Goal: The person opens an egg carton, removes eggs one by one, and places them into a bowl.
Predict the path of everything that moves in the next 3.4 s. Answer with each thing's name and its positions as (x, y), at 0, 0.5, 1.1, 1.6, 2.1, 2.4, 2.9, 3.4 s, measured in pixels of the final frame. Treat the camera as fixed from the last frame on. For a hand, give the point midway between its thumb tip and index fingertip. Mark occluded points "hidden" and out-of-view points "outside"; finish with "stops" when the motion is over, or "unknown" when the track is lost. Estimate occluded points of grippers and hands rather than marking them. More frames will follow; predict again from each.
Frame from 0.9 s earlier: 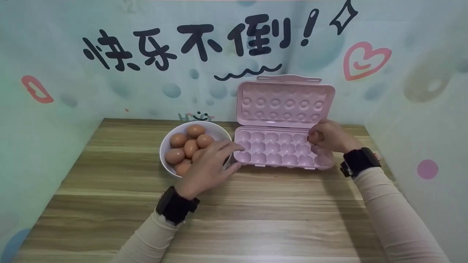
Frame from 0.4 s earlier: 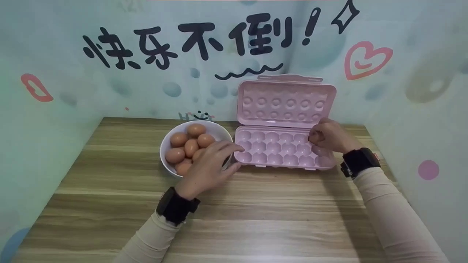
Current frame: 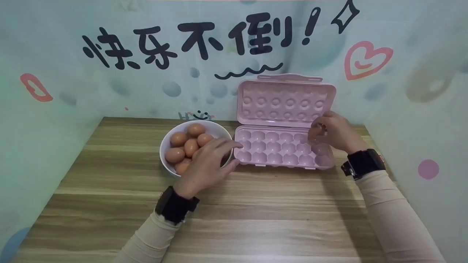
brown egg: (315, 133) (286, 136) (253, 155) (245, 152) (216, 129) (214, 131) (220, 136) hidden
left hand: (239, 147) (239, 144) (249, 151) (244, 147) (217, 125) (215, 126) (222, 131) unknown
right hand: (312, 129) (285, 131) (252, 149) (254, 149) (275, 132) stops

